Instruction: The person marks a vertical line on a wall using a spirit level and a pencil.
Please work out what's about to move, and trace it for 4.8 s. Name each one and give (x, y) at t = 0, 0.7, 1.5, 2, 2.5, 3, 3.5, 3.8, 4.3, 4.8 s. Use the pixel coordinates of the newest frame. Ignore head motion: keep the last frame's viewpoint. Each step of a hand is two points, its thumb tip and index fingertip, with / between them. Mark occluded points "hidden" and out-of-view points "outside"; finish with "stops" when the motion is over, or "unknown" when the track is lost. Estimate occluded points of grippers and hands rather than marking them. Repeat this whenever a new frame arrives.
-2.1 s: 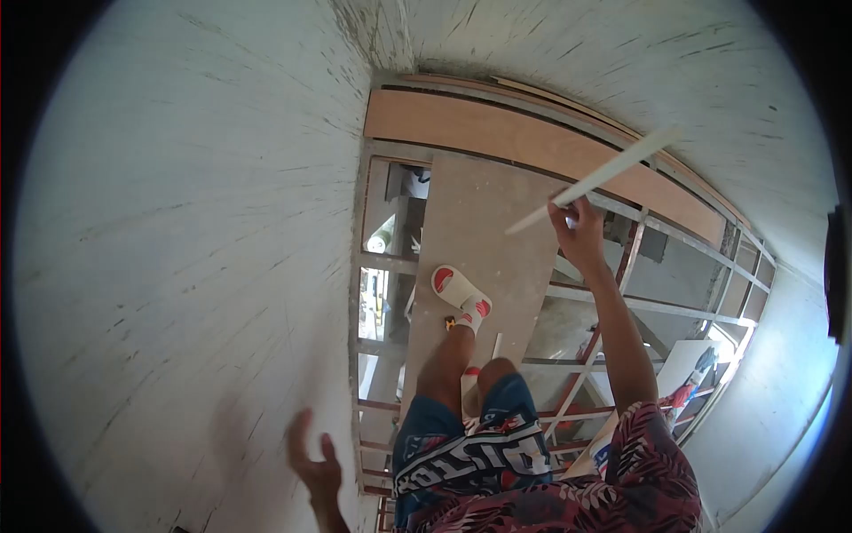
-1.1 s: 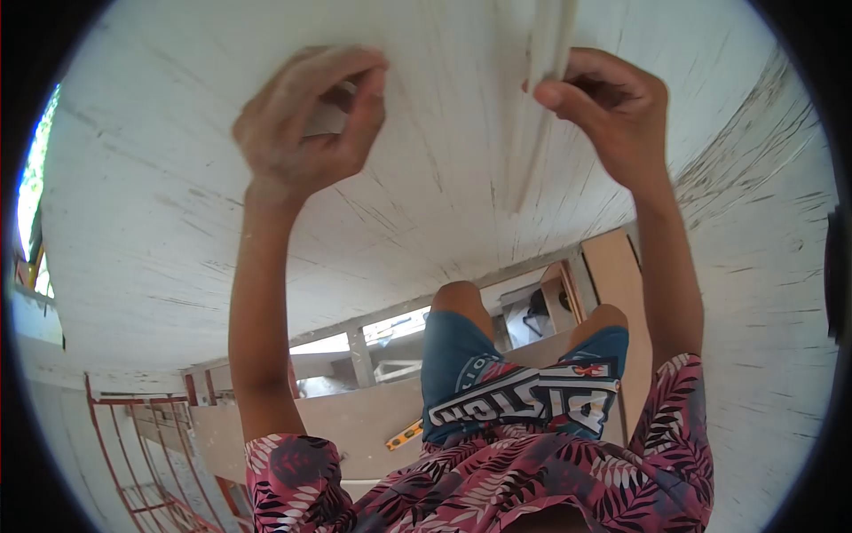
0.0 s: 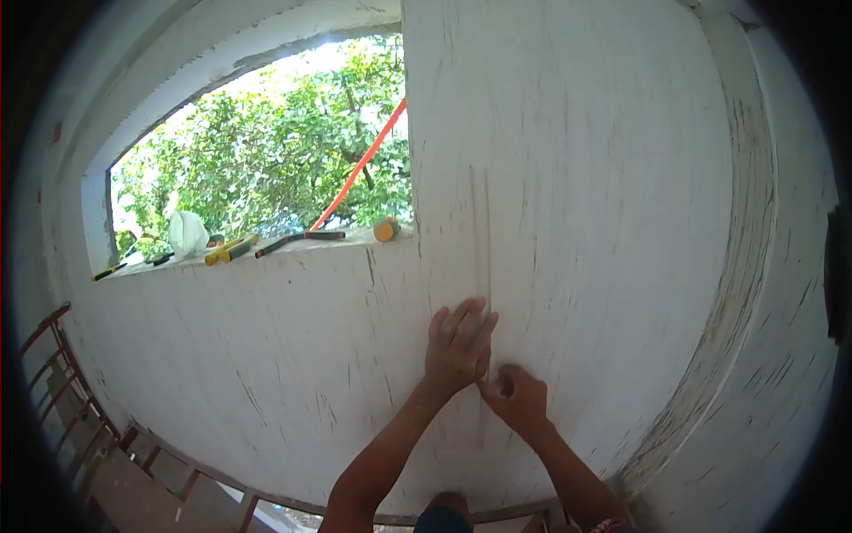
long white trim strip: (483, 313) (485, 312) (483, 334) (475, 367) (474, 372) (477, 361) (478, 299) (468, 288) (483, 291) (481, 292)
left hand: (483, 338)/(493, 315) (479, 334)/(486, 309) (484, 338)/(488, 311) (472, 321)/(478, 296) (483, 324)/(482, 292) (483, 334)/(478, 302) (482, 321)/(476, 288) (475, 320)/(467, 288) (491, 329)/(483, 290) (495, 331)/(482, 291)
right hand: (482, 384)/(500, 374) (472, 407)/(489, 407) (478, 419)/(488, 411) (472, 415)/(479, 411) (470, 410)/(479, 404) (469, 438)/(478, 428) (467, 435)/(479, 428) (466, 435)/(475, 429) (472, 435)/(482, 429) (470, 439)/(483, 432)

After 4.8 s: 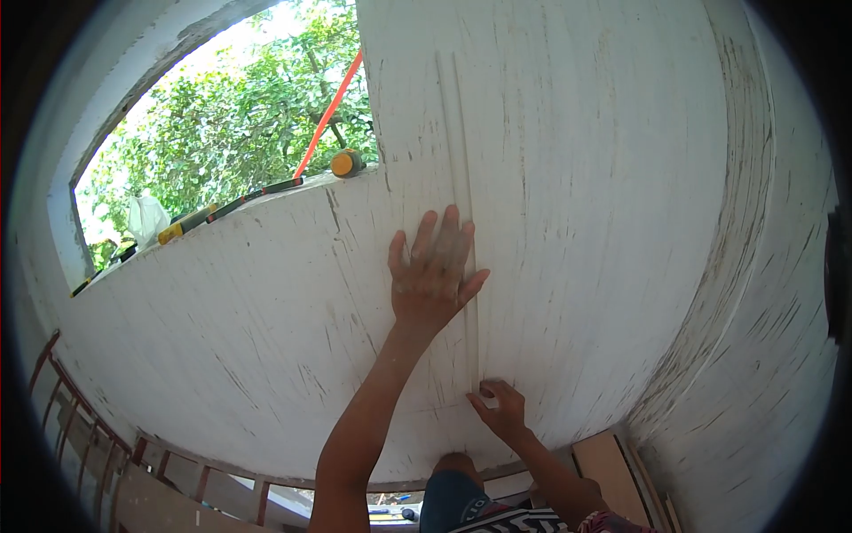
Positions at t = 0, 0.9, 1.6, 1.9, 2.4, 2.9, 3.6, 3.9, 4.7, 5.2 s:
long white trim strip: (465, 229) (463, 227) (472, 278) (473, 303) (471, 300) (471, 271) (450, 240) (445, 246) (461, 273) (467, 276)
left hand: (485, 271)/(466, 225) (483, 269)/(465, 225) (479, 262)/(466, 222) (477, 262)/(466, 224) (476, 261)/(465, 224) (477, 269)/(463, 231) (475, 265)/(462, 225) stops
right hand: (470, 396)/(483, 387) (472, 395)/(484, 386) (480, 395)/(485, 386) (479, 395)/(484, 388) (477, 394)/(480, 388) (476, 396)/(481, 389) (475, 395)/(481, 393) (475, 395)/(482, 392) (481, 437)/(486, 434) (493, 492)/(498, 488)

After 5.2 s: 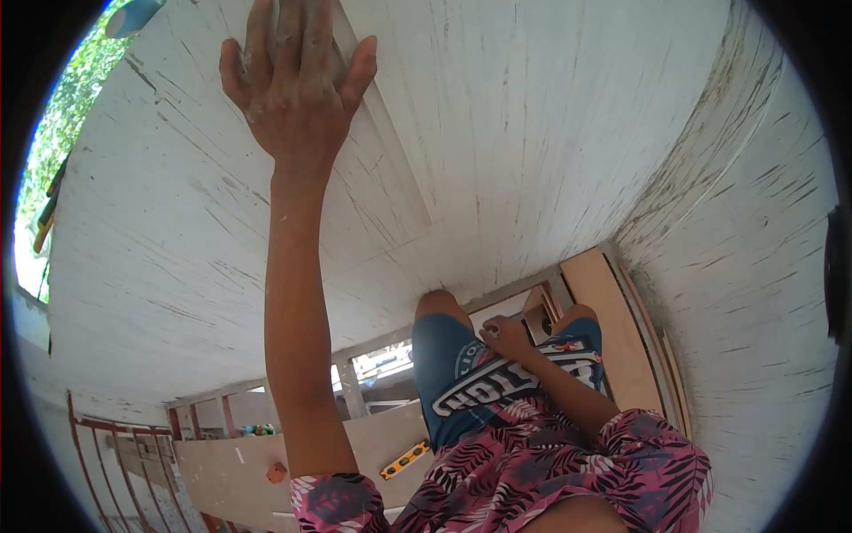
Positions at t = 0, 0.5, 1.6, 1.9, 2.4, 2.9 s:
long white trim strip: (349, 60) (355, 66) (360, 62) (334, 59) (339, 32) (346, 18)
right hand: (481, 335)/(486, 329) (422, 243)/(434, 221) (424, 237)/(436, 224) (418, 242)/(431, 231) stops

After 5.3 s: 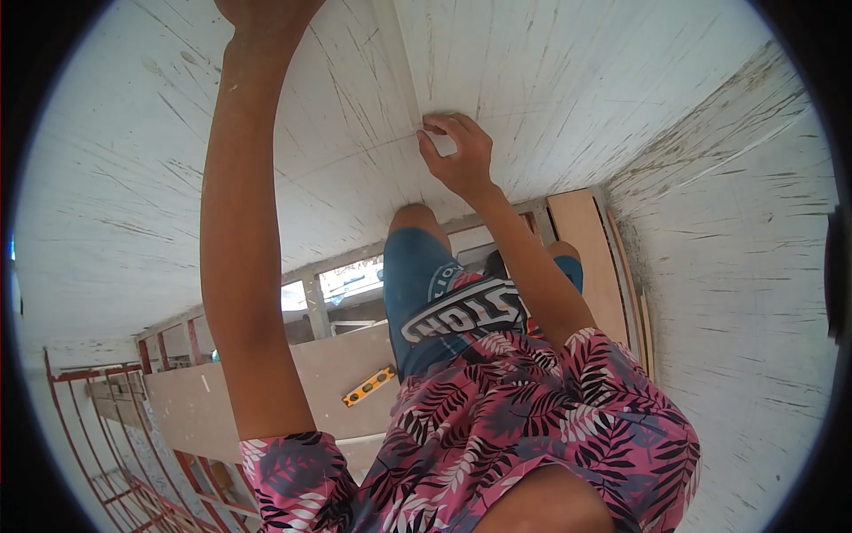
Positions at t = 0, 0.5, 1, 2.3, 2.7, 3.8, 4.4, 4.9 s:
long white trim strip: (391, 33) (391, 24) (390, 14) (429, 51) (427, 57) outside outside outside
yellow and black spirit level: (369, 386) (369, 386) (369, 386) (369, 386) (369, 386) (312, 300) outside outside
yellow pencil: hidden hidden hidden hidden (366, 369) hidden (244, 10) outside

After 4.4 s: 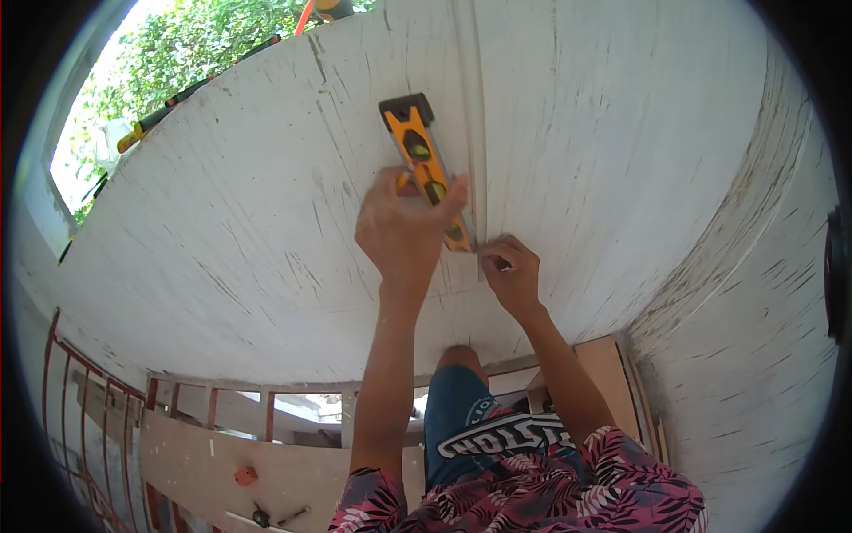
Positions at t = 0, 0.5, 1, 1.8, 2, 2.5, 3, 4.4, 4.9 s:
long white trim strip: (474, 113) (475, 115) (475, 120) (475, 110) (476, 119) (476, 133) (473, 118) (476, 121) (471, 104)
yellow and black spirit level: (429, 177) (454, 161) stops
yellow pencil: (403, 180) (426, 158) (441, 156) (450, 151) (556, 128) hidden hidden hidden hidden
left hand: (461, 181)/(408, 178) (486, 165)/(423, 153) (495, 160)/(442, 147) (479, 155)/(425, 133) (495, 161)/(423, 133) (498, 162)/(428, 135) (498, 161)/(427, 131) (495, 163)/(468, 146) (489, 170)/(462, 145)
right hand: (485, 258)/(484, 255) (489, 258)/(485, 256) (487, 257)/(484, 255) (460, 140)/(466, 135) (587, 120)/(584, 124) (485, 273)/(491, 267) stops

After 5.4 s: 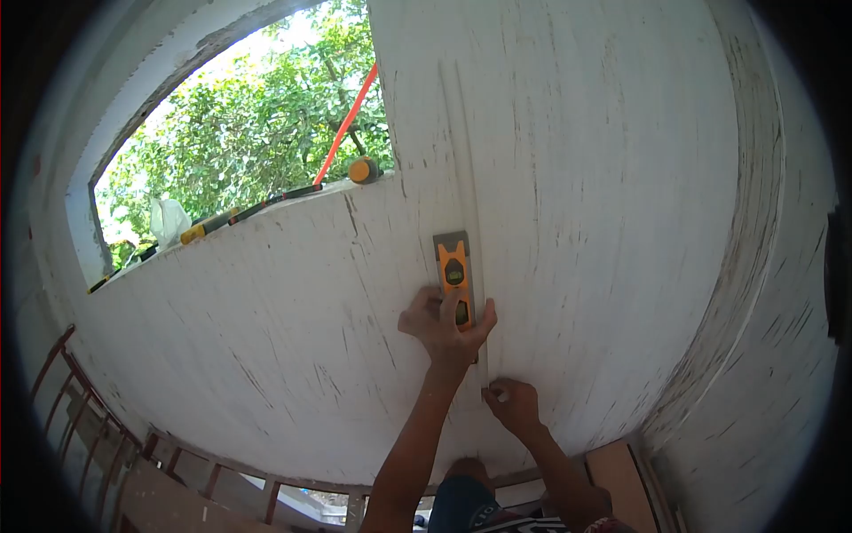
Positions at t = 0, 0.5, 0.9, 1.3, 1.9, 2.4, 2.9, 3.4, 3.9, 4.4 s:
yellow pencil: hidden hidden hidden hidden hidden hidden hidden hidden (549, 295) (525, 257)
left hand: (485, 305)/(458, 289) (485, 304)/(461, 289) (488, 304)/(461, 291) (486, 304)/(461, 289) (490, 304)/(469, 286) (489, 305)/(471, 288) (492, 305)/(474, 289) stops
right hand: (483, 393)/(491, 392) (485, 391)/(492, 391) (485, 392)/(492, 391) (485, 391)/(492, 390) (485, 391)/(492, 390) (485, 391)/(492, 389) (485, 390)/(492, 390) (499, 390)/(501, 380) (576, 300)/(558, 298) (524, 264)/(527, 251)

